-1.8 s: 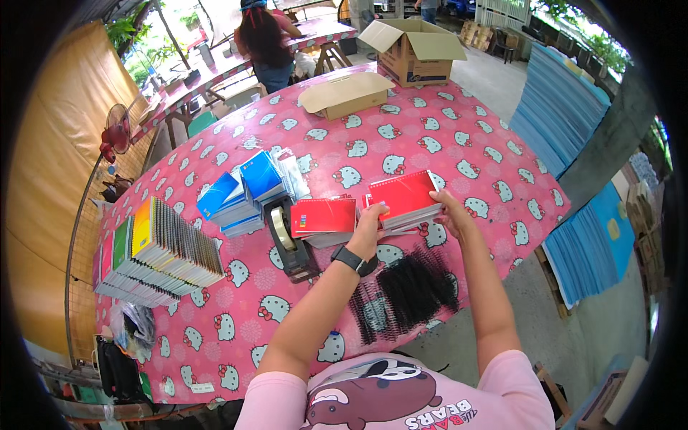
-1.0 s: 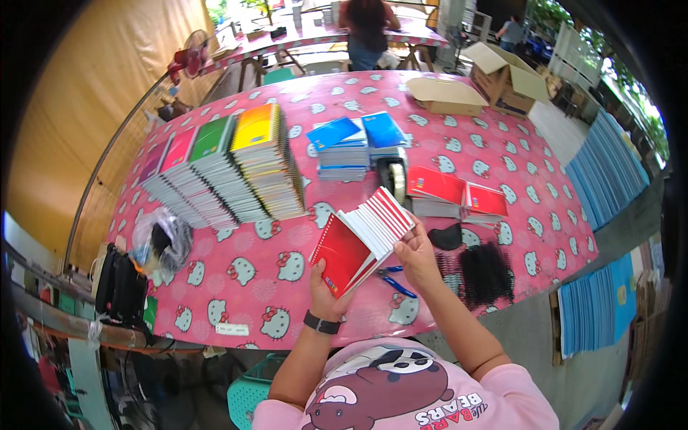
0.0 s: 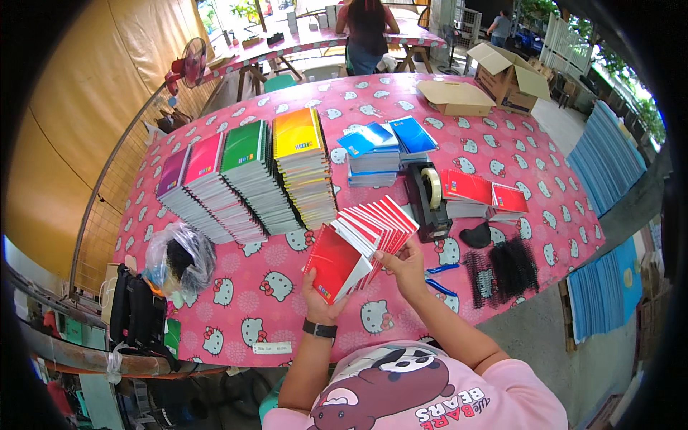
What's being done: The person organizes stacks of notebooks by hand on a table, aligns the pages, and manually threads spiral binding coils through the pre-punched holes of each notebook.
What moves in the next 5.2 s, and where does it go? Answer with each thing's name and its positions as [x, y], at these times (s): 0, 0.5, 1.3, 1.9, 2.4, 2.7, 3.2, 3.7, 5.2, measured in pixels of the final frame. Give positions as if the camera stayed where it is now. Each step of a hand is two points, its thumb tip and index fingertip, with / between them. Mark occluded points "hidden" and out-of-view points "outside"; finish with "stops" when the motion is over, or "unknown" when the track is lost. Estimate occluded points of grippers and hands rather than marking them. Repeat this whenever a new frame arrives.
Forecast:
bunch of red punched notebooks: [360, 245] [366, 252] [367, 261] [354, 278] [361, 267] [338, 238] stops
bunch of red punched notebooks: [509, 201] [509, 201] [509, 201] [509, 201] [509, 201] [509, 201] [509, 201] [509, 201] [490, 197]
left hand: [310, 266]/[330, 249] [318, 273]/[342, 257] [318, 278]/[326, 265] [353, 299]/[311, 266] [362, 293]/[325, 252] [342, 264]/[302, 228] [309, 245]/[301, 236] [335, 246]/[312, 235] [458, 243]/[452, 234]
right hand: [377, 252]/[385, 236] [380, 256]/[394, 228] [387, 260]/[401, 234] [348, 280]/[341, 250] [393, 251]/[384, 238] [365, 223]/[361, 207] [358, 228]/[359, 217] [433, 216]/[431, 197] [500, 192]/[496, 202]

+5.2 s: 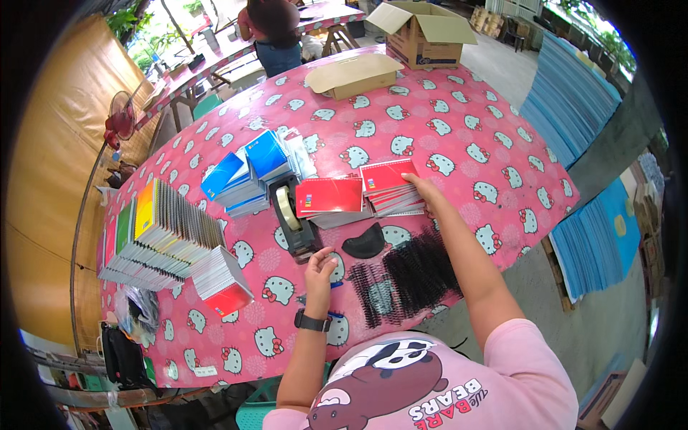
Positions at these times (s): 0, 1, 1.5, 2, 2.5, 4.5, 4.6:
bunch of red punched notebooks: [391, 185] [391, 185] [415, 178] [358, 223] [264, 308] [223, 319] [216, 319]
left hand: [334, 260]/[331, 249] [347, 263]/[341, 250] [348, 267]/[340, 248] [382, 316]/[377, 268] [250, 330]/[250, 312] [207, 336]/[214, 324] [202, 337]/[209, 324]
right hand: [402, 176]/[408, 186] [404, 177]/[403, 184] [430, 169]/[445, 164] [374, 217]/[393, 192] [253, 314]/[268, 272] [247, 303]/[246, 292] [250, 303]/[247, 292]

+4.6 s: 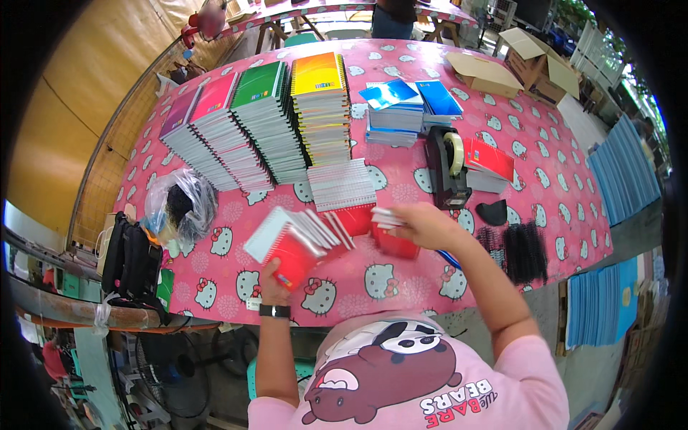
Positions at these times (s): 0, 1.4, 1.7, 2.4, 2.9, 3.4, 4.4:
bunch of red punched notebooks: [312, 241] [355, 242] [355, 247] [361, 242] [351, 248] [356, 244] [354, 230]
left hand: [282, 258]/[292, 245] [354, 273]/[329, 230] [352, 276]/[325, 234] [357, 267]/[317, 230] [351, 264]/[310, 233] [358, 288]/[319, 254] [355, 260]/[316, 229]
right hand: [392, 229]/[388, 217] [402, 224]/[408, 204] [388, 258]/[391, 231] [377, 256]/[393, 209] [357, 256]/[360, 208] [339, 238]/[345, 193] [372, 264]/[382, 215]

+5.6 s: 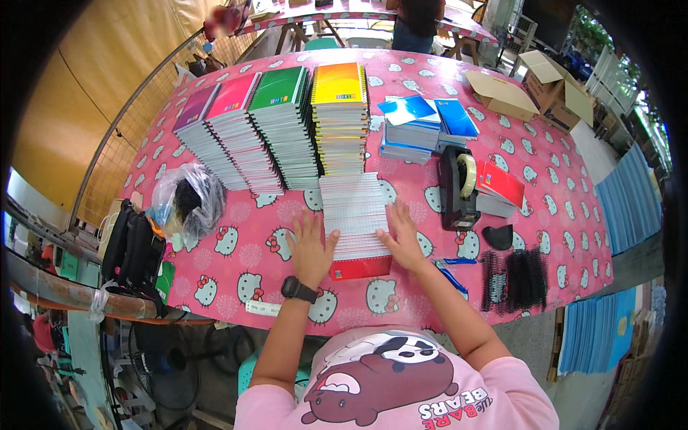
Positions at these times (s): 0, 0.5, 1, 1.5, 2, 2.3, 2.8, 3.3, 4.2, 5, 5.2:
left hand: [335, 232]/[315, 213] [306, 222]/[315, 211] [308, 190]/[319, 178] [313, 223]/[325, 209] [343, 229]/[322, 201] [362, 249]/[341, 215] [360, 276]/[347, 237] [428, 261]/[434, 239] [471, 272]/[476, 256] [484, 280]/[492, 268] [478, 280]/[487, 269]
right hand: [378, 231]/[388, 202] [383, 213]/[381, 200] [378, 181]/[369, 177] [393, 215]/[381, 210] [376, 229]/[387, 197] [365, 247]/[380, 207] [383, 266]/[390, 227] [507, 180]/[509, 175] [504, 196]/[506, 194] [502, 187]/[497, 181] [499, 185]/[493, 182]

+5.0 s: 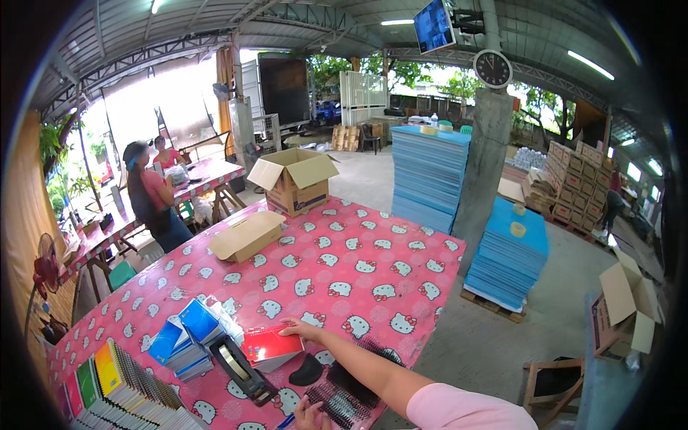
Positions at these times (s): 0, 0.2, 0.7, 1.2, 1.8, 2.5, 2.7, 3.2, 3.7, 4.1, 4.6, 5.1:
bunch of red punched notebooks: [272, 344] [268, 344] [277, 350] [279, 346] outside outside outside outside [171, 423] [162, 424] stops
bunch of red punched notebooks: [274, 363] [274, 363] [274, 363] [274, 363] [274, 363] [274, 363] [274, 363] [274, 363] [274, 363] [274, 363] [270, 349] [271, 349]
left hand: [321, 414]/[317, 402] [319, 416]/[315, 404] [320, 422]/[317, 412] [309, 420]/[304, 411] outside/[240, 425] outside outside outside outside/[163, 425] outside outside outside
right hand: [277, 331]/[278, 323] [275, 332]/[276, 327] [292, 341]/[300, 339] [298, 334]/[298, 335] outside/[269, 393] outside outside outside/[205, 422] [204, 429]/[183, 395] [235, 379]/[226, 364] [277, 338]/[290, 334] [272, 326]/[279, 336]

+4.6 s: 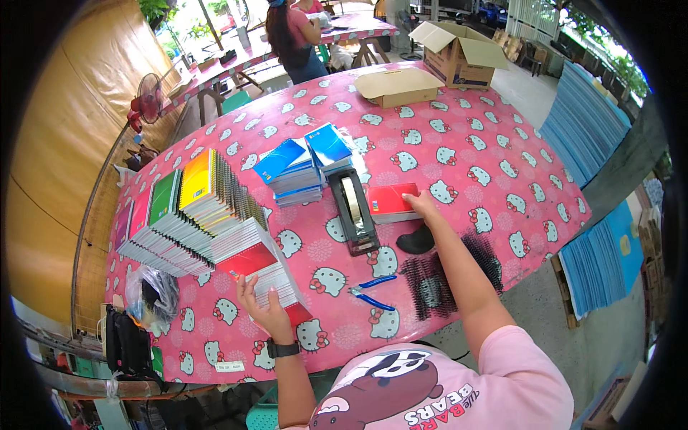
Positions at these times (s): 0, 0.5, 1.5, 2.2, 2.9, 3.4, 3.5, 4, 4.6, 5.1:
bunch of red punched notebooks: [393, 201] [395, 201] [326, 311] [246, 272] [254, 274] stops
left hand: [273, 289]/[257, 274] [272, 299]/[255, 289] [327, 334]/[303, 297] [252, 281]/[226, 257] [275, 295]/[251, 269] [238, 283]/[251, 267] [228, 281]/[243, 261] [224, 268]/[241, 249] [234, 280]/[252, 266] [233, 281]/[248, 268]
right hand: [406, 193]/[418, 196] [407, 180]/[406, 193] [350, 309]/[348, 269] [271, 271]/[284, 228] [271, 282]/[285, 234] [290, 255]/[284, 241] [298, 243]/[290, 233] [288, 224]/[281, 222] [287, 240]/[280, 234] [289, 245]/[277, 243]

